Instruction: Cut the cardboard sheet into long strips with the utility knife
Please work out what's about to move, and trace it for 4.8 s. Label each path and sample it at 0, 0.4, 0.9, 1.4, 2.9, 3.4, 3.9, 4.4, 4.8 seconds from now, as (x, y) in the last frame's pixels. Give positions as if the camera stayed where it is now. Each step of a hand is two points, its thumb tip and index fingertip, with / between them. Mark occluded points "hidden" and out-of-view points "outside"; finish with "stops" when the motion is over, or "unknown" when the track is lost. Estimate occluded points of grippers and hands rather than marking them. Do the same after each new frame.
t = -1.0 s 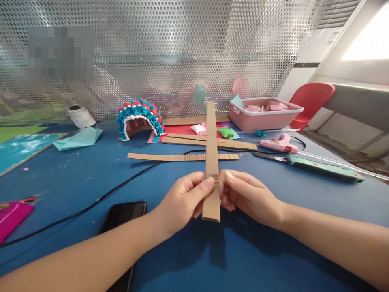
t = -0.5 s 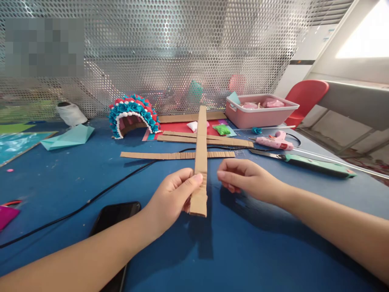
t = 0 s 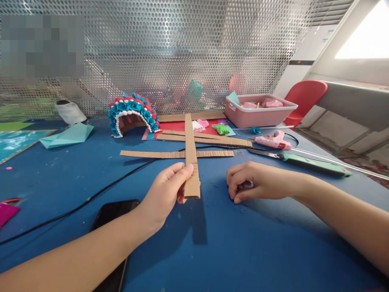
long cardboard strip: (191, 151) (190, 150) (193, 153) (202, 148) (214, 162) (219, 162) (219, 164) (217, 173) (214, 173)
left hand: (193, 165)/(188, 183) (193, 164)/(188, 183) (196, 167)/(192, 184) (212, 178)/(205, 193) (214, 184)/(214, 206) (218, 189)/(208, 207) (223, 193)/(208, 206) (219, 200)/(219, 215) (218, 196)/(215, 212)
right hand: (235, 202)/(235, 203) (231, 183)/(237, 188) (251, 132)/(252, 131) (220, 166)/(218, 177) (217, 188)/(215, 202) (215, 190)/(215, 200) (215, 201)/(216, 210) (213, 200)/(216, 213) (214, 195)/(227, 208)

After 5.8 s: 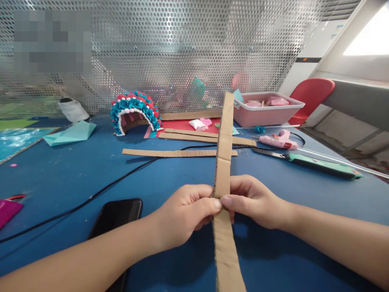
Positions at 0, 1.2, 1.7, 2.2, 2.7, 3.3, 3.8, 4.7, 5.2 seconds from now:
long cardboard strip: (222, 177) (219, 179) (220, 183) (223, 185) (220, 184) (218, 189) (217, 189) (222, 196) (223, 196)
left hand: (227, 202)/(230, 223) (229, 195)/(225, 211) (226, 193)/(223, 211) (225, 202)/(231, 223) (221, 188)/(215, 205) (223, 194)/(222, 207) (216, 198)/(225, 214) (222, 205)/(231, 218) (226, 207)/(234, 219)
right hand: (221, 201)/(219, 208) (225, 188)/(229, 203) (222, 196)/(221, 207) (223, 205)/(232, 214) (219, 182)/(225, 197) (216, 195)/(224, 205) (221, 199)/(232, 209) (222, 211)/(223, 215) (224, 209)/(237, 222)

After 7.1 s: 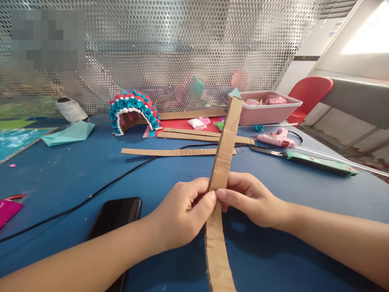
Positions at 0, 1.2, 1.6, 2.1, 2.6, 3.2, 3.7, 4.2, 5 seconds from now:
long cardboard strip: (216, 197) (216, 202) (218, 206) (217, 208) (218, 208) (220, 213) (214, 212) (216, 216) (224, 221)
left hand: (217, 193)/(224, 209) (217, 189)/(215, 200) (218, 191)/(221, 205) (215, 187)/(207, 196) (212, 185)/(200, 199) (214, 187)/(210, 203) (210, 182)/(206, 190) (214, 188)/(203, 199) (220, 197)/(218, 199)
right hand: (217, 193)/(214, 202) (216, 189)/(213, 199) (216, 193)/(211, 204) (218, 191)/(214, 199) (214, 180)/(226, 191) (215, 185)/(227, 196) (214, 183)/(219, 193) (217, 188)/(221, 195) (217, 194)/(217, 200)

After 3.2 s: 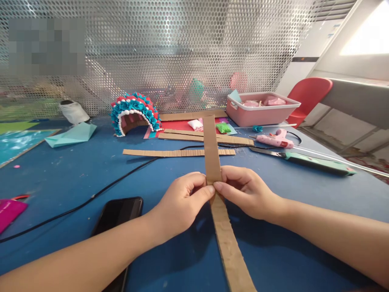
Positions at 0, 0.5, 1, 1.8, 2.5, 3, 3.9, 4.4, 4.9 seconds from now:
long cardboard strip: (219, 211) (213, 211) (215, 214) (223, 219) (217, 219) (221, 221) (220, 223) (219, 225) (223, 227)
left hand: (214, 187)/(209, 201) (210, 182)/(206, 189) (214, 188)/(203, 198) (220, 196)/(218, 198) (218, 193)/(218, 210) (215, 195)/(212, 216) (216, 189)/(206, 202) (214, 193)/(209, 204) (214, 195)/(214, 208)
right hand: (215, 184)/(226, 195) (214, 182)/(219, 192) (216, 187)/(221, 194) (216, 193)/(217, 199) (219, 193)/(217, 200) (219, 197)/(216, 206) (219, 190)/(226, 198) (218, 199)/(223, 202) (218, 194)/(217, 202)

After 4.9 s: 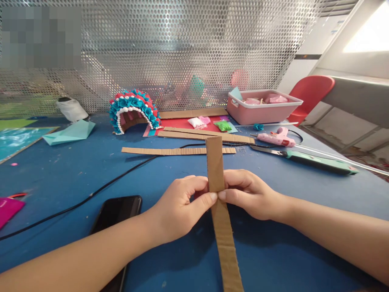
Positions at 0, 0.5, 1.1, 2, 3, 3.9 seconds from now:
long cardboard strip: (223, 227) (223, 227) (225, 230) (224, 232) (223, 235) (230, 239)
left hand: (214, 194)/(214, 207) (215, 188)/(204, 201) (215, 193)/(215, 204) (216, 192)/(203, 205) (218, 194)/(207, 206) (219, 197)/(215, 209)
right hand: (218, 193)/(217, 201) (218, 187)/(224, 197) (216, 191)/(220, 202) (219, 189)/(227, 197) (223, 196)/(228, 205) (222, 194)/(227, 207)

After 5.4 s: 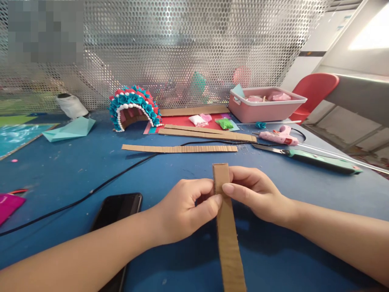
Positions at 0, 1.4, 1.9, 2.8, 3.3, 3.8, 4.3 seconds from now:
long cardboard strip: (229, 243) (227, 247) (229, 257) (247, 187) (230, 136) (277, 99) (280, 92)
left hand: (222, 197)/(214, 215) (224, 199)/(213, 213) (228, 212)/(217, 224) (248, 244)/(233, 229) (223, 188)/(219, 179) (222, 189)/(214, 206) (213, 182)/(208, 201)
right hand: (224, 187)/(227, 199) (222, 197)/(232, 209) (223, 202)/(246, 217) (289, 102)/(293, 125) (218, 166)/(204, 167) (227, 154)/(208, 151) (217, 159)/(207, 170)

